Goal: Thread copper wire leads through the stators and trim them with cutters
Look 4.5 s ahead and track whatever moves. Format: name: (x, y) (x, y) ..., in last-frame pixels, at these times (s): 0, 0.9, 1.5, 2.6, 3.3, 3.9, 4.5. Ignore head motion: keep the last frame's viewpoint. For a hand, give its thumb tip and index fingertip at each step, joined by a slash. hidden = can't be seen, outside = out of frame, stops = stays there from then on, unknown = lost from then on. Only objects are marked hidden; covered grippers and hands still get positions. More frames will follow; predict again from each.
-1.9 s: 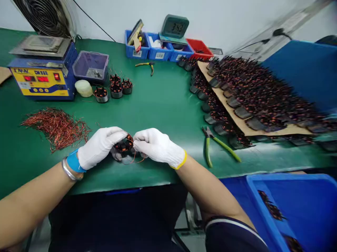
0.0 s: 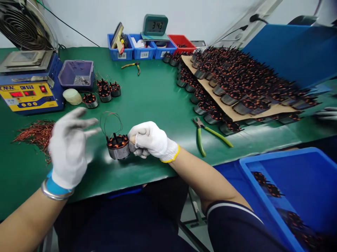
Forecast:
copper-wound stator: (118, 146) (116, 142) (113, 141) (118, 145) (114, 146) (114, 146) (112, 153)
left hand: (92, 131)/(100, 132) (126, 156)/(107, 113) (122, 149)/(105, 112) (121, 153)/(113, 114) (120, 158)/(111, 116) (118, 154)/(116, 117) (106, 147)/(112, 127)
right hand: (131, 142)/(132, 144) (128, 142)/(128, 145) (124, 139)/(118, 127) (135, 129)/(131, 114) (128, 152)/(125, 144) (128, 145)/(127, 147) (124, 151)/(124, 152)

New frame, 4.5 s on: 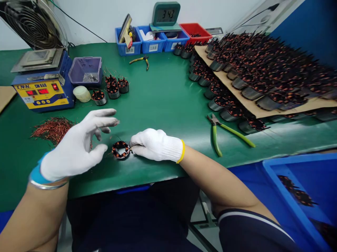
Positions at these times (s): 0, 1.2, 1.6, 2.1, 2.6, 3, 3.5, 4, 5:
copper-wound stator: (121, 150) (123, 140) (124, 138) (128, 144) (124, 140) (129, 146) (127, 138) (122, 140) (122, 139)
left hand: (115, 144)/(121, 124) (128, 141)/(133, 142) (107, 153)/(124, 130) (117, 130)/(113, 132) (118, 136)/(121, 144) (121, 147)/(103, 139) (131, 139)/(128, 128) (119, 138)/(116, 146) (131, 145)/(123, 137)
right hand: (133, 148)/(133, 150) (136, 142)/(134, 143) (139, 140)/(140, 144) (139, 136)/(140, 139) (139, 138)/(140, 141) (139, 138)/(140, 140) (140, 136)/(137, 136) (137, 137)/(138, 140) (129, 126)/(131, 107)

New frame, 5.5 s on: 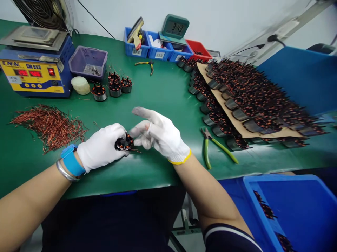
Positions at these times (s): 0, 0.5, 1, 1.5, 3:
copper-wound stator: (124, 142) (115, 134) (113, 129) (117, 137) (126, 138)
left hand: (128, 149)/(124, 143) (121, 140)/(113, 137) (118, 133)/(110, 131) (120, 141)/(115, 140) (126, 168)/(125, 151)
right hand: (142, 124)/(133, 112) (146, 114)/(149, 105) (131, 135)/(132, 140) (128, 142)/(128, 138) (138, 140)/(139, 144)

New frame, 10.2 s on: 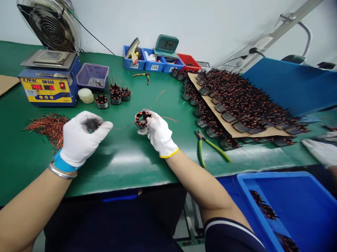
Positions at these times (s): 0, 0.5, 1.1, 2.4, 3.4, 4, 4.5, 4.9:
copper-wound stator: (143, 120) (124, 136) (120, 143) (128, 153) (128, 155) (127, 160) (128, 163) (128, 163)
green-handled cutters: (205, 143) (205, 143) (205, 143) (205, 143) (197, 146) (161, 156) (155, 159) (154, 160)
left hand: (115, 127)/(107, 127) (135, 152)/(132, 140) (133, 156)/(131, 144) (135, 158)/(136, 148) (128, 162)/(133, 137) (131, 168)/(137, 139) (131, 170)/(141, 154) (131, 170)/(141, 153)
right hand: (144, 118)/(142, 111) (123, 146)/(123, 119) (121, 160)/(106, 149) (135, 140)/(132, 142) (200, 157)/(203, 139) (165, 163)/(158, 140) (159, 165)/(149, 142) (160, 165)/(149, 144)

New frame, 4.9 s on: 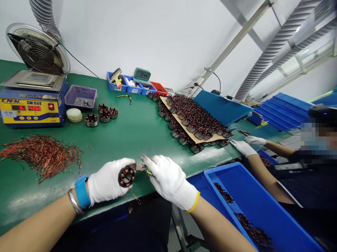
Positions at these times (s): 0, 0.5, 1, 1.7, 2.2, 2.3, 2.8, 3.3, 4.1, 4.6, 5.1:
copper-wound stator: (126, 176) (126, 176) (126, 177) (124, 170) (120, 163) (121, 164) (119, 162) (116, 159) (113, 156) (123, 156) (199, 151)
green-handled cutters: (147, 170) (147, 170) (149, 172) (151, 173) (145, 170) (143, 171) (139, 168) (137, 163) (137, 155) (156, 161) (156, 161)
left hand: (131, 182)/(136, 165) (132, 184)/(138, 165) (132, 186)/(137, 163) (134, 180)/(132, 166) (134, 172)/(128, 162) (134, 174)/(128, 164) (133, 170)/(123, 165) (130, 164)/(121, 161) (124, 159)/(116, 157) (121, 146)/(131, 161) (128, 155)/(125, 150)
right hand: (153, 173)/(143, 156) (152, 172)/(144, 155) (153, 173)/(145, 156) (153, 175)/(147, 157) (148, 173)/(140, 156) (147, 174)/(138, 156) (141, 171)/(134, 155) (137, 167)/(134, 151) (137, 160)/(137, 151) (127, 161)/(125, 145) (203, 152)/(201, 151)

